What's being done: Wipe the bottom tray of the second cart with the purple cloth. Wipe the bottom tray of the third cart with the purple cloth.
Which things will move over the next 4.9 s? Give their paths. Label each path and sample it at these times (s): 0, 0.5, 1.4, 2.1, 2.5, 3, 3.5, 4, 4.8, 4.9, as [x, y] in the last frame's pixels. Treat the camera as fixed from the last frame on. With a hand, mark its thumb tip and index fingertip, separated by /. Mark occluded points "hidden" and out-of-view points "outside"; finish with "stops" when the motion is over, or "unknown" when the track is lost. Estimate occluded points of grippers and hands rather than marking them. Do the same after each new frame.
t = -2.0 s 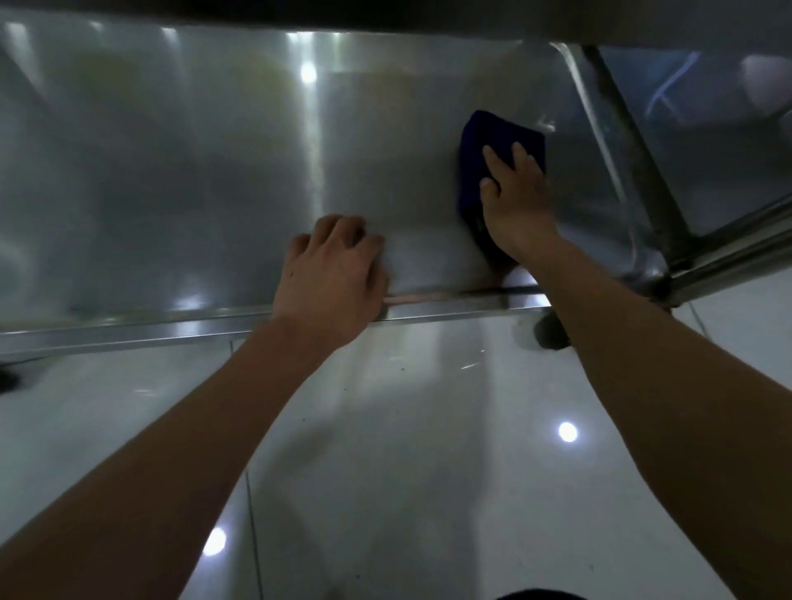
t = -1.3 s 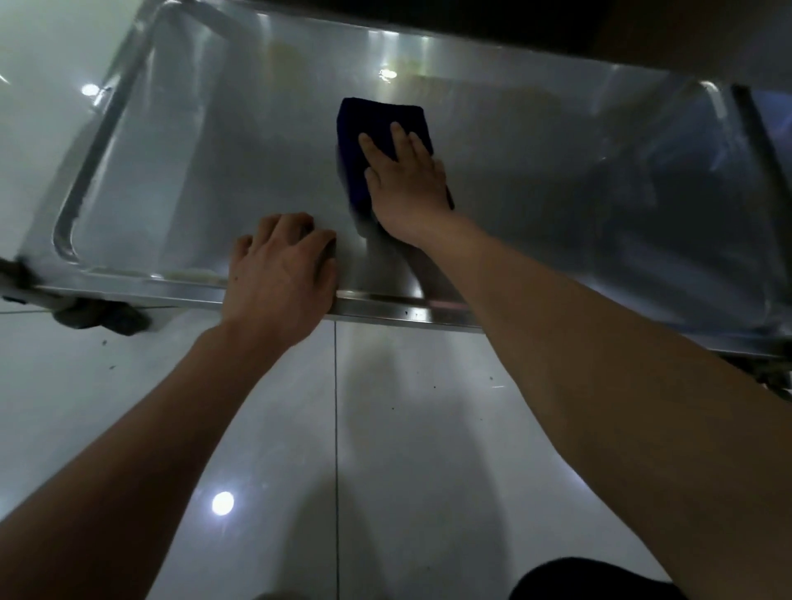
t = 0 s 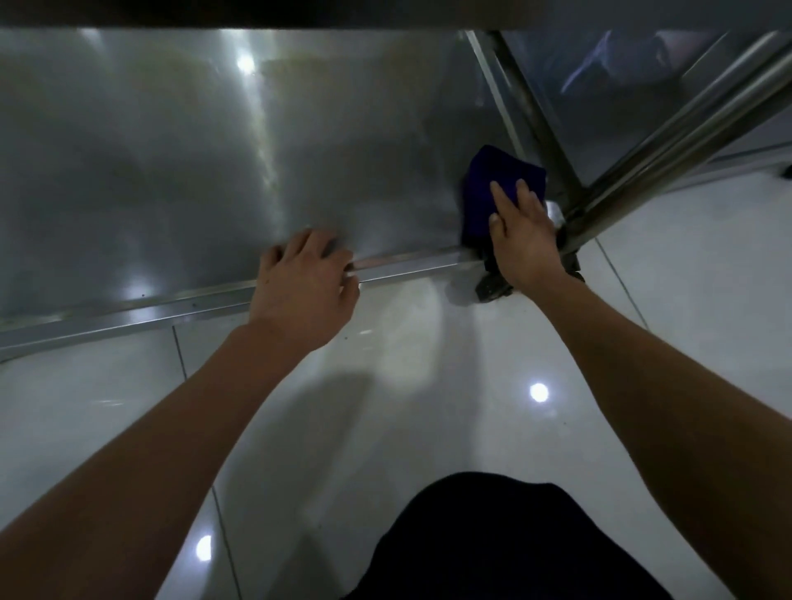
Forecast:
purple cloth: [501, 195] [371, 239] outside hidden hidden hidden hidden hidden hidden hidden
left hand: [347, 280]/[341, 266] [241, 295]/[248, 273] outside unknown
right hand: [498, 215]/[500, 183] [356, 278]/[364, 231] outside unknown

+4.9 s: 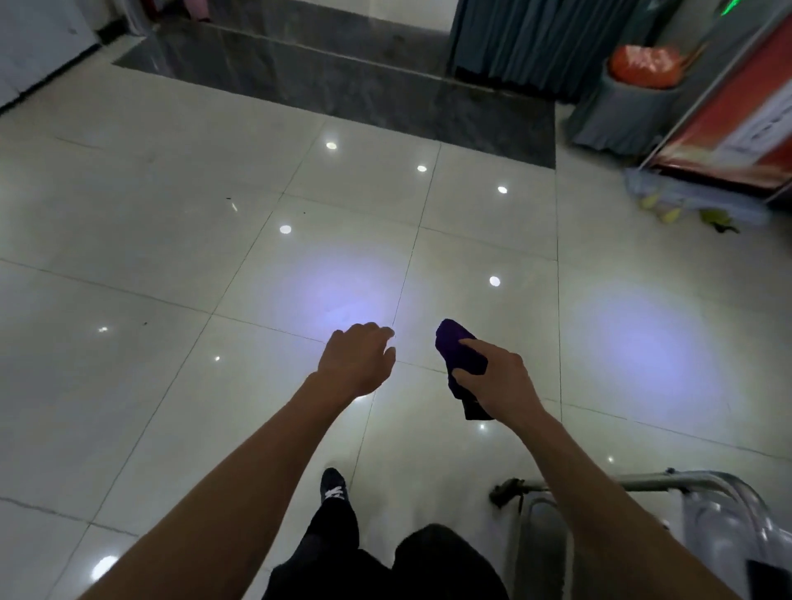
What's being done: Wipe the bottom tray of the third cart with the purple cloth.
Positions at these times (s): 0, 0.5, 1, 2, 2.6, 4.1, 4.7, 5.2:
purple cloth: [460, 356] [578, 308] [702, 305] outside outside outside [749, 562] [730, 589]
left hand: [391, 344]/[390, 328] [528, 282]/[527, 273] [659, 267]/[659, 264] outside outside outside [782, 557]/[784, 577] [762, 577]/[760, 591]
right hand: [458, 373]/[461, 341] [571, 316]/[579, 298] [696, 310]/[706, 299] outside outside outside [749, 552]/[749, 573] [734, 582]/[728, 597]

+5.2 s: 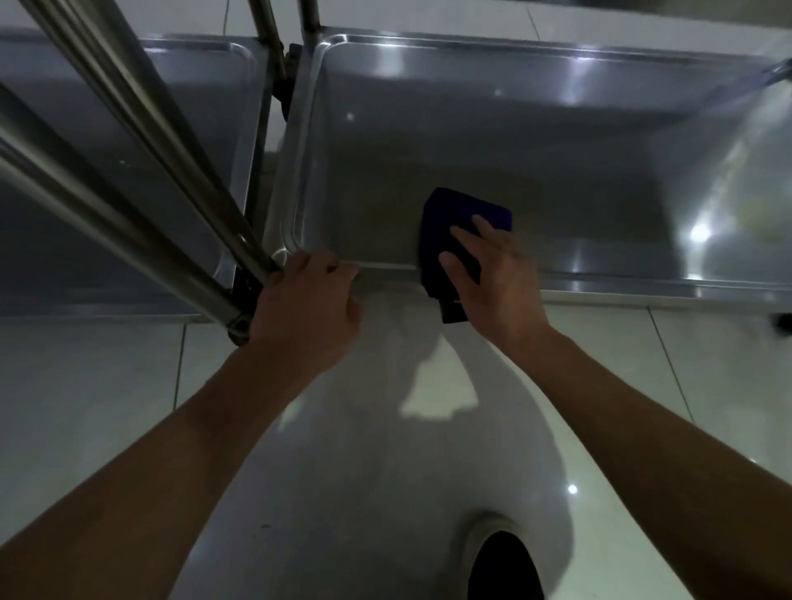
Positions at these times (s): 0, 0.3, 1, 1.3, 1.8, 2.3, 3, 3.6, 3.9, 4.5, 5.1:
purple cloth: [458, 241] [452, 242] [315, 216] [344, 220] [577, 232] [634, 233] [387, 182] [387, 177] [540, 191] [597, 188] [340, 139]
left hand: [351, 295]/[354, 269] [339, 298]/[346, 274] [305, 305]/[315, 279] [316, 307]/[323, 281] [489, 300]/[492, 274] [515, 309]/[524, 275] [348, 270]/[340, 259] [373, 263]/[362, 251] [479, 257]/[468, 246] [497, 250]/[488, 235] [352, 246]/[340, 222]
right hand: [451, 256]/[458, 230] [451, 264]/[454, 231] [325, 235]/[311, 207] [358, 239]/[342, 211] [574, 254]/[565, 225] [617, 252]/[616, 226] [385, 202]/[375, 173] [389, 193]/[379, 164] [534, 213]/[528, 185] [586, 204]/[587, 179] [339, 157]/[328, 132]

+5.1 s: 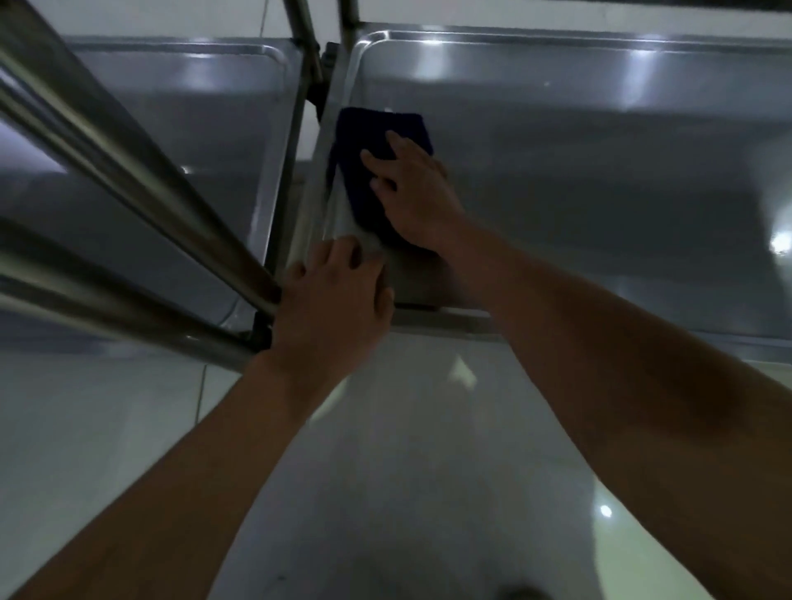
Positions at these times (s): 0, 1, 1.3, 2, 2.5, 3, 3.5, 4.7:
purple cloth: [377, 157] [666, 261] [676, 290] [739, 338] [680, 285] outside outside [775, 237]
left hand: [386, 284]/[373, 254] [572, 367]/[564, 333] [558, 380]/[563, 324] [616, 476]/[597, 417] [609, 382]/[593, 333] outside/[777, 308] outside [718, 315]/[690, 295]
right hand: [376, 177]/[364, 148] [651, 281]/[644, 243] [656, 310]/[650, 271] outside [638, 302]/[641, 252] outside outside [736, 249]/[731, 201]

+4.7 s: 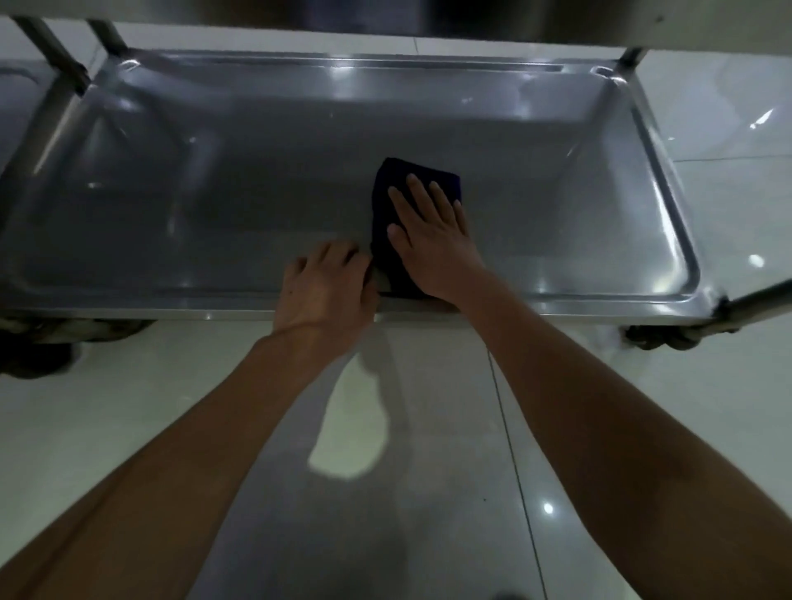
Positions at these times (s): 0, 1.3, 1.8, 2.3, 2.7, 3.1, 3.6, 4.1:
purple cloth: [412, 213] [445, 176] [340, 179] [536, 155] [635, 161] [669, 233] [589, 273] [293, 273]
left hand: [365, 280]/[360, 266] [345, 247]/[336, 237] [328, 266]/[319, 250] [487, 236]/[476, 223] [544, 243]/[533, 239] [538, 254]/[532, 237] [429, 286]/[426, 263] [163, 345]/[169, 314]
right hand: [395, 225]/[397, 187] [425, 185]/[427, 151] [326, 190]/[319, 158] [525, 159]/[522, 130] [623, 161]/[623, 134] [648, 238]/[653, 207] [555, 297]/[566, 261] [262, 301]/[291, 254]

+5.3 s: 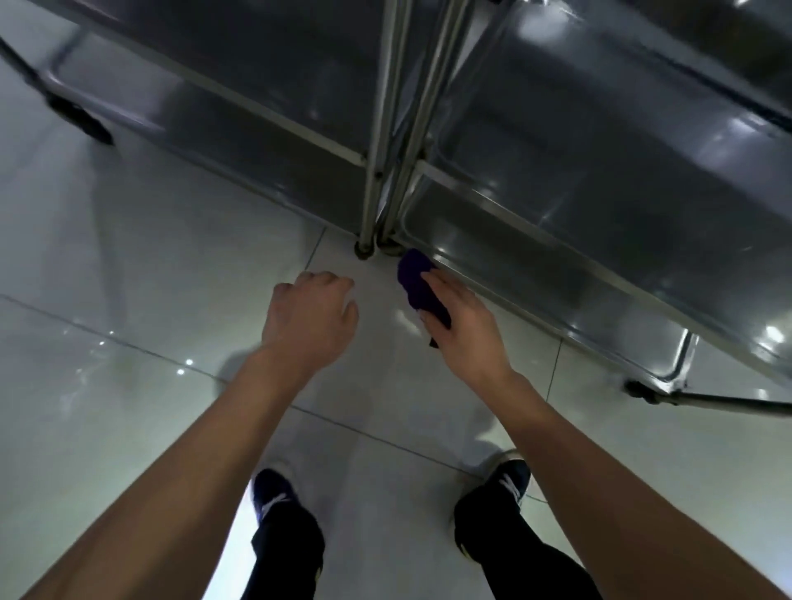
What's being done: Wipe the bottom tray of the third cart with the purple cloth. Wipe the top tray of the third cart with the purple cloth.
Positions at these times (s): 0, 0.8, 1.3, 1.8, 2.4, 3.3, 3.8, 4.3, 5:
purple cloth: [420, 286] hidden hidden hidden outside outside outside outside outside

